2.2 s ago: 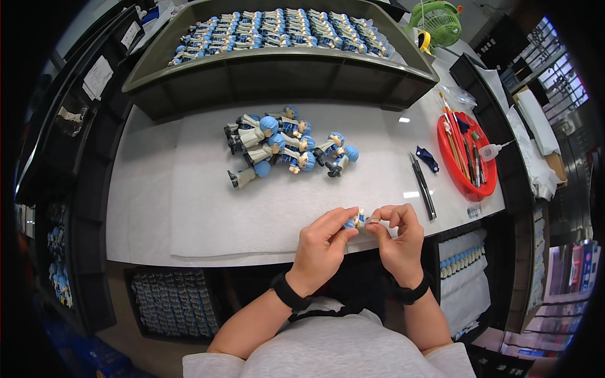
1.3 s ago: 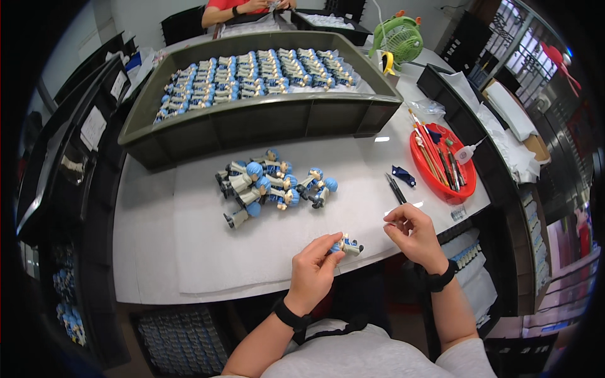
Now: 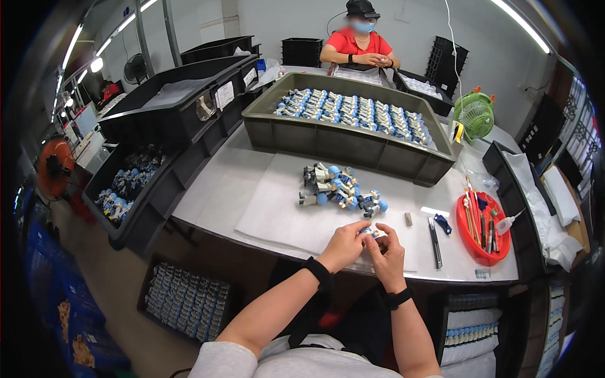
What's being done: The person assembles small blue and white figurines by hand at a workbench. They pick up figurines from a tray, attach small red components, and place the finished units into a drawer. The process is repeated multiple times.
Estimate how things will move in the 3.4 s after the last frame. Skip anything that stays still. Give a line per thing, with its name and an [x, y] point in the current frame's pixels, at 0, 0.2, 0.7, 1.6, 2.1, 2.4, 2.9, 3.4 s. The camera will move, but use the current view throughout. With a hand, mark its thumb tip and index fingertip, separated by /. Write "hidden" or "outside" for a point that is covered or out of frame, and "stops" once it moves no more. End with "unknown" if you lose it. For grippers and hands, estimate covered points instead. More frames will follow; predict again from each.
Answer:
right hand: [368, 238]/[377, 227] [361, 242]/[377, 225] [362, 242]/[374, 229] [361, 246]/[375, 227] [361, 252]/[375, 230] [362, 254]/[374, 233] [361, 257]/[376, 231] [362, 259]/[379, 231]

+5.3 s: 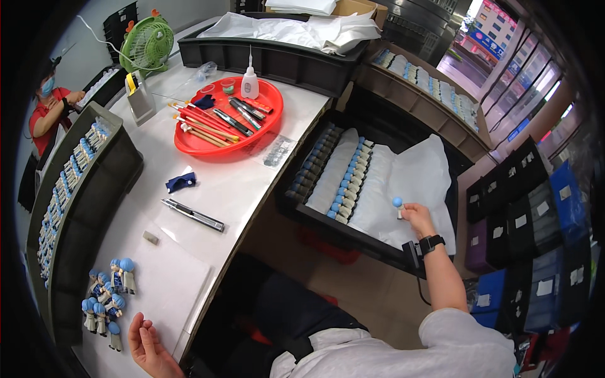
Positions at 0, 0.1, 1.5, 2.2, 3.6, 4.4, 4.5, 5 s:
blue-haired figurine: [400, 208] [402, 214] [379, 236] [378, 237] [378, 237] hidden hidden hidden
white liner sheet: [408, 189] [408, 189] [408, 189] [408, 189] [394, 189] [379, 201] [360, 235] [360, 235]
right hand: [400, 211]/[400, 205] [402, 217]/[403, 212] [382, 241]/[383, 236] [384, 225]/[383, 219] [386, 170]/[381, 178] [403, 141]/[401, 142] [388, 131]/[381, 129] [174, 317]/[170, 322]

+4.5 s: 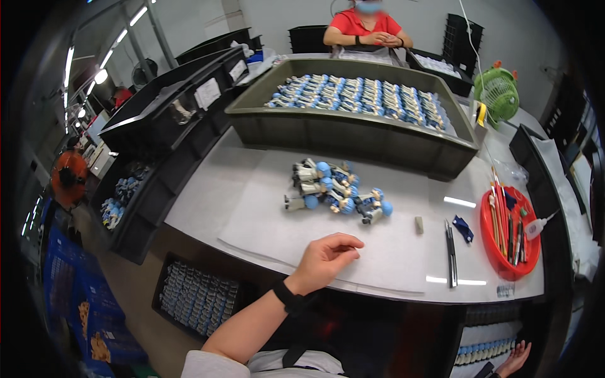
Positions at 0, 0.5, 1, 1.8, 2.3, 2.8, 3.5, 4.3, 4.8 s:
blue-haired figurine: [313, 172] [313, 172] [324, 168] [339, 238] [343, 240] [343, 237] [336, 242] [337, 236] [334, 244]
left hand: [361, 253]/[367, 245] [341, 208]/[346, 196] [337, 172]/[337, 158] [327, 227]/[339, 215] [331, 232]/[340, 217] [331, 235]/[338, 217] [329, 237]/[336, 219] [327, 233]/[336, 216] [327, 247]/[332, 223]
right hand: [529, 355]/[529, 349] [384, 275]/[368, 267] [346, 251]/[351, 239] [339, 261]/[348, 230] [345, 260]/[358, 230] [340, 261]/[361, 229] [340, 261]/[351, 240] [341, 262]/[354, 238] [347, 250]/[346, 238]

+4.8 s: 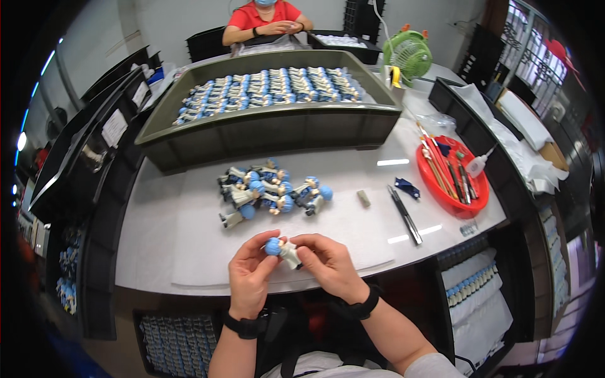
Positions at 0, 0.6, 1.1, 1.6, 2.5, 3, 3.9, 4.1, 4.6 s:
blue-haired figurine: [283, 251] [360, 245] [464, 326] [450, 333] hidden hidden hidden hidden hidden
blue-haired figurine: [237, 216] [237, 216] [237, 216] [237, 216] [237, 216] [237, 216] [216, 251] [244, 263] [332, 255]
small grey and red block: [363, 198] [363, 198] [363, 198] [363, 198] [363, 198] [363, 198] [363, 198] [363, 198] [371, 217]
left hand: [277, 257]/[272, 232] [254, 248]/[252, 229] [246, 244]/[246, 230] [247, 247]/[247, 231] [297, 274]/[306, 259] [228, 180]/[231, 169] [220, 265]/[221, 238] [256, 269]/[247, 240] [338, 260]/[330, 243]
right hand: [298, 253]/[291, 241] [364, 256]/[367, 229] [459, 330]/[465, 322] [447, 338]/[454, 333] [399, 287]/[401, 274] [301, 253]/[300, 241] [350, 236]/[344, 213] [368, 202]/[371, 182] [378, 222]/[370, 209]

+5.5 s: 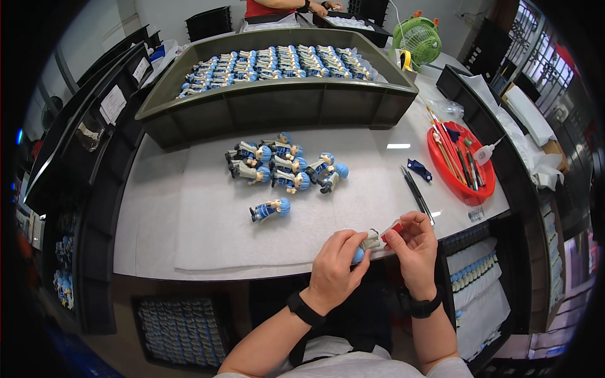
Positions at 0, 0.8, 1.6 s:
small grey and red block: [391, 232] [379, 239] [381, 237]
left hand: [365, 252]/[365, 235] [364, 254]/[362, 216] [362, 249]/[363, 217]
right hand: [388, 233]/[398, 216] [375, 245]/[386, 228] [378, 240]/[397, 229]

